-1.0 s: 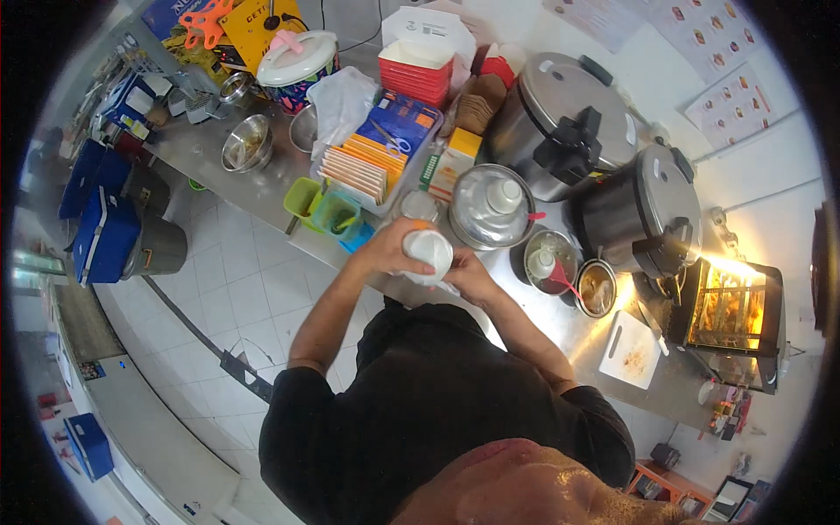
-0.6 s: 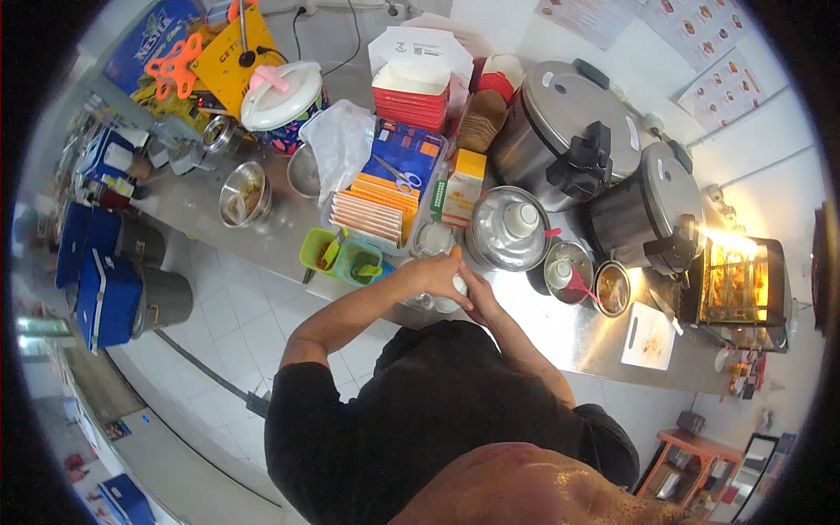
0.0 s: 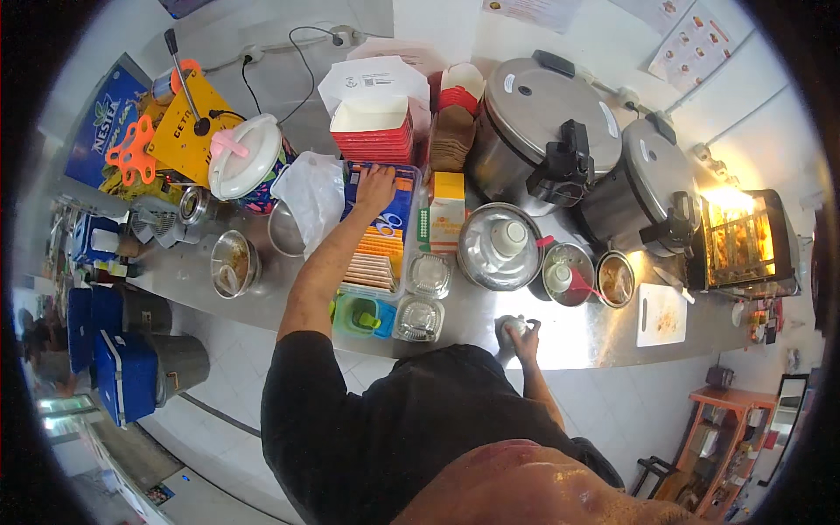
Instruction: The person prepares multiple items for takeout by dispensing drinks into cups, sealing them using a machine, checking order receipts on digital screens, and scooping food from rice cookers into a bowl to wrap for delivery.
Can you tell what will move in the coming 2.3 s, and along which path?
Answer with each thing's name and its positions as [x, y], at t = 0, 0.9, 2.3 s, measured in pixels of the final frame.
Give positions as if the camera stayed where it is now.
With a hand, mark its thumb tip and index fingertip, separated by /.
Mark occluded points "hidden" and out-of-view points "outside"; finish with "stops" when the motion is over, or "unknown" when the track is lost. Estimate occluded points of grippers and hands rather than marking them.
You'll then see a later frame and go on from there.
blue and orange cardboard takeout box: [382, 188] [419, 196] [625, 351]
left hand: [391, 182]/[388, 176] [415, 217]/[421, 213] [604, 359]/[624, 325]
right hand: [506, 325]/[521, 322] [529, 294]/[523, 282] [667, 365]/[678, 351]

